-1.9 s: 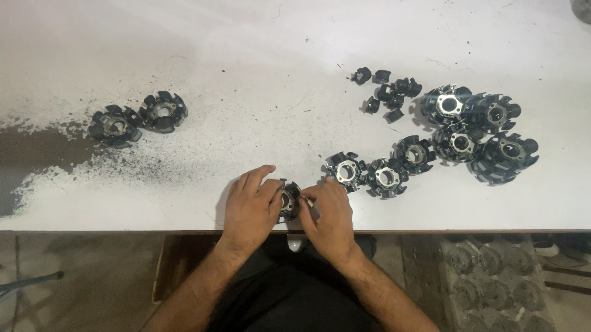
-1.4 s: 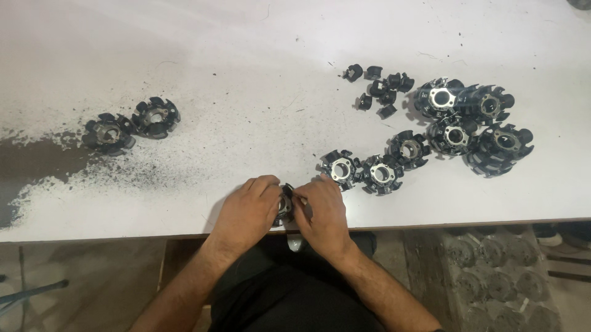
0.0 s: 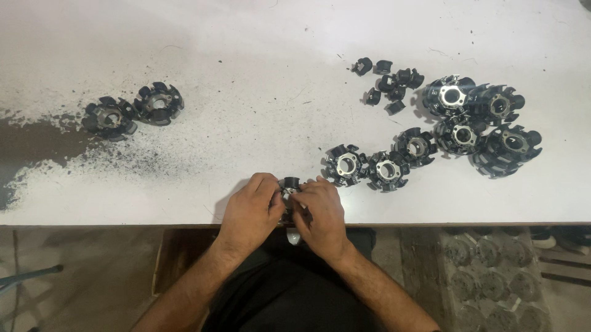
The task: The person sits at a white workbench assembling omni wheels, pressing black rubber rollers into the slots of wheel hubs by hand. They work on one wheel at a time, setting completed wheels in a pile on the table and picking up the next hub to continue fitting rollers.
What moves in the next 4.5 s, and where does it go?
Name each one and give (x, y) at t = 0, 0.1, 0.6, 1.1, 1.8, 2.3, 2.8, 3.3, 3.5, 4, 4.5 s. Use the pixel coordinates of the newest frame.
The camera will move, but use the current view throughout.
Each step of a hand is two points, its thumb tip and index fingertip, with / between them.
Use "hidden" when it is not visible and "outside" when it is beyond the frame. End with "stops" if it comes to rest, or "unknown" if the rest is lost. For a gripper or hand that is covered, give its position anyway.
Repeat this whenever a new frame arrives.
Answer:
black wheel hub with metal centre: (289, 198) (289, 199) (310, 130) stops
black wheel hub with metal centre: (158, 103) (158, 103) (161, 100) (242, 175) (272, 194) stops
small blade with cream handle: (299, 200) (299, 201) (285, 197) (318, 193) (293, 198) (291, 199) (291, 200) (300, 196) (296, 193) stops
left hand: (279, 195)/(276, 188) (280, 196)/(277, 188) (192, 114)/(147, 61) (274, 188)/(244, 137) (270, 196)/(267, 190) (275, 196)/(271, 192) (272, 195)/(266, 196) (264, 188)/(254, 179) (268, 186)/(265, 175) stops
right hand: (293, 204)/(294, 194) (293, 204)/(293, 195) (294, 207)/(292, 199) (316, 195)/(321, 186) (289, 201)/(291, 194) (287, 202)/(288, 194) (286, 202)/(286, 195) (294, 196)/(296, 188) (289, 194)/(292, 187) (288, 194)/(290, 186) (288, 199)/(289, 189)

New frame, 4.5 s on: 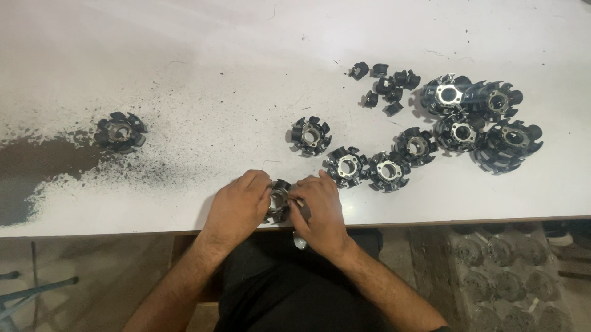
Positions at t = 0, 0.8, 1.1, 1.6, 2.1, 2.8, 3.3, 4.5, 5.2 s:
black wheel hub with metal centre: (275, 200) (280, 201) (279, 201) (282, 202) (283, 203) (334, 165) stops
black wheel hub with metal centre: (120, 133) (120, 133) (120, 133) (120, 133) (120, 133) (117, 132) (233, 183) (281, 200) (283, 201)
small blade with cream handle: (297, 201) (292, 202) (291, 205) (293, 204) (292, 205) (330, 185) (347, 174) (302, 203) (302, 206)
left hand: (268, 193)/(266, 185) (270, 197)/(266, 191) (267, 201)/(265, 193) (270, 201)/(268, 193) (273, 202)/(271, 197) (150, 114)/(90, 92) (252, 205)/(238, 141) (289, 206)/(284, 199) (286, 201)/(281, 201)
right hand: (292, 204)/(292, 194) (290, 209)/(288, 198) (290, 211)/(288, 202) (290, 209)/(289, 200) (291, 208)/(291, 200) (325, 185)/(328, 179) (344, 173)/(348, 167) (297, 206)/(298, 198) (299, 208)/(297, 199)

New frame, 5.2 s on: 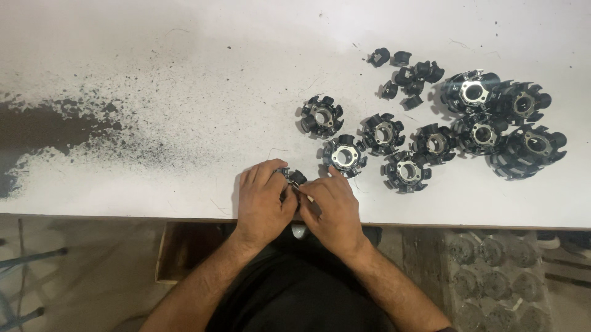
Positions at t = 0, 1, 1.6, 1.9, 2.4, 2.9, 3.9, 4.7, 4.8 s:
black wheel hub with metal centre: (286, 189) (286, 191) (290, 193) (291, 193) (288, 193) (317, 168) (319, 106) (458, 131) (464, 129)
black wheel hub with metal centre: (407, 172) (407, 172) (407, 172) (407, 172) (407, 172) (405, 172) (403, 126) (499, 174) (500, 174)
black wheel hub with metal centre: (434, 144) (434, 144) (434, 144) (434, 144) (434, 144) (434, 144) (384, 129) hidden hidden
small blade with cream handle: (307, 196) (308, 189) (302, 196) (302, 199) (333, 200) (346, 198) stops
left hand: (289, 189)/(284, 188) (281, 193)/(281, 182) (278, 187)/(277, 179) (279, 191)/(277, 181) (247, 172)/(237, 153) (338, 191)/(323, 132) (327, 128)/(328, 75) (444, 160)/(480, 114) (453, 163)/(490, 100)
right hand: (302, 197)/(302, 188) (303, 192)/(304, 181) (298, 200)/(297, 191) (296, 203)/(296, 193) (326, 204)/(331, 197) (380, 188)/(400, 178) (370, 145)/(393, 140) (457, 180)/(490, 175) (458, 181)/(506, 171)

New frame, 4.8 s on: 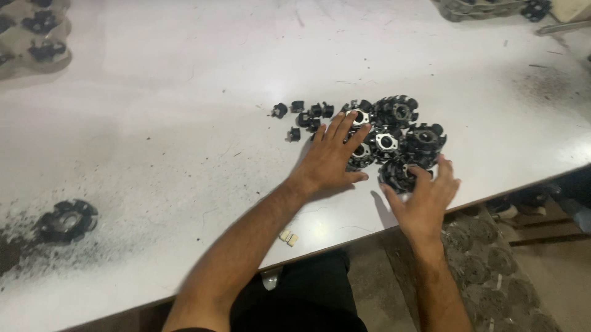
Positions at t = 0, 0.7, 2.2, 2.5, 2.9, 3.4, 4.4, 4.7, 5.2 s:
black wheel hub with metal centre: (68, 221) (68, 221) (242, 244) (241, 245) (248, 249) stops
small blade with cream handle: (288, 238) (359, 203) (292, 222) (302, 218) (276, 243) (265, 252) stops
left hand: (366, 178)/(371, 122) (299, 251)/(296, 203) (259, 257)/(256, 238) (241, 250)/(235, 237) (247, 251)/(241, 244) (252, 249)/(250, 242) (254, 250)/(247, 248) (251, 252)/(247, 244) (254, 254)/(251, 248)
right hand: (384, 190)/(415, 170) (358, 206)/(362, 196) (298, 233)/(304, 223) (306, 224)/(304, 214) (278, 248)/(280, 237) (264, 255)/(262, 244) stops

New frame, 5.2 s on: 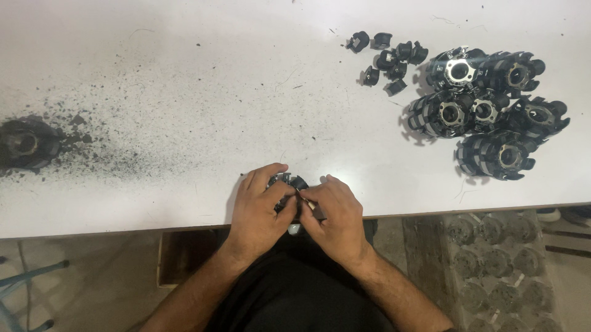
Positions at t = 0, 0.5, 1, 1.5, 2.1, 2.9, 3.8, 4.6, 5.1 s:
black wheel hub with metal centre: (288, 195) (286, 194) (287, 195) (289, 195) (284, 194) (292, 199) (292, 198) (343, 145) (343, 145)
black wheel hub with metal centre: (26, 143) (26, 143) (26, 143) (26, 143) (26, 143) (26, 143) (26, 143) (26, 143) (227, 171)
small blade with cream handle: (308, 203) (306, 205) (308, 206) (307, 206) (312, 194) (308, 203) (305, 207) (354, 187) (363, 188)
left hand: (293, 200)/(290, 193) (287, 193)/(283, 194) (290, 193)/(284, 194) (291, 193)/(286, 193) (277, 189)/(278, 177) (281, 194)/(278, 184) (280, 197)/(278, 189) (186, 191)/(122, 132) (249, 185)/(246, 122)
right hand: (303, 202)/(304, 195) (301, 206)/(303, 197) (303, 207)/(303, 198) (303, 205)/(303, 196) (305, 193)/(309, 186) (299, 204)/(301, 196) (296, 207)/(298, 199) (351, 189)/(358, 182) (358, 190)/(367, 182)

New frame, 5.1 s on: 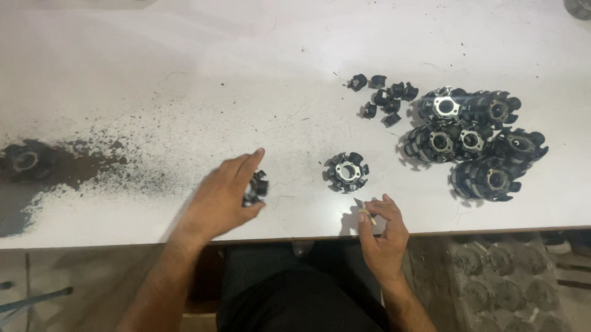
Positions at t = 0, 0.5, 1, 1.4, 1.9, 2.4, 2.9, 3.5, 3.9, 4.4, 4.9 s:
black wheel hub with metal centre: (248, 187) (299, 214) (296, 214) (298, 215) (297, 215) (298, 215) (296, 214) (297, 214) (297, 214) (297, 215) (300, 218)
small blade with cream handle: (366, 212) (323, 213) (317, 212) (317, 223) (315, 222) (316, 220) (317, 222) (317, 225) (316, 225) (315, 224) (315, 218)
left hand: (260, 208)/(260, 151) (297, 218)/(287, 214) (293, 246)/(296, 231) (296, 220)/(292, 208) (300, 222)/(297, 215) (296, 222)/(294, 211) (292, 217)/(292, 208) (295, 216)/(293, 210) (294, 218)/(291, 214) (295, 218)/(292, 214) (296, 215)/(291, 197)
right hand: (361, 214)/(369, 207) (318, 214)/(323, 207) (313, 214)/(318, 206) (312, 226)/(317, 216) (311, 222)/(313, 214) (312, 222)/(314, 215) (311, 222)/(314, 215) (311, 227)/(314, 219) (311, 226)/(314, 218) (310, 227)/(313, 218) (313, 223)/(317, 216)

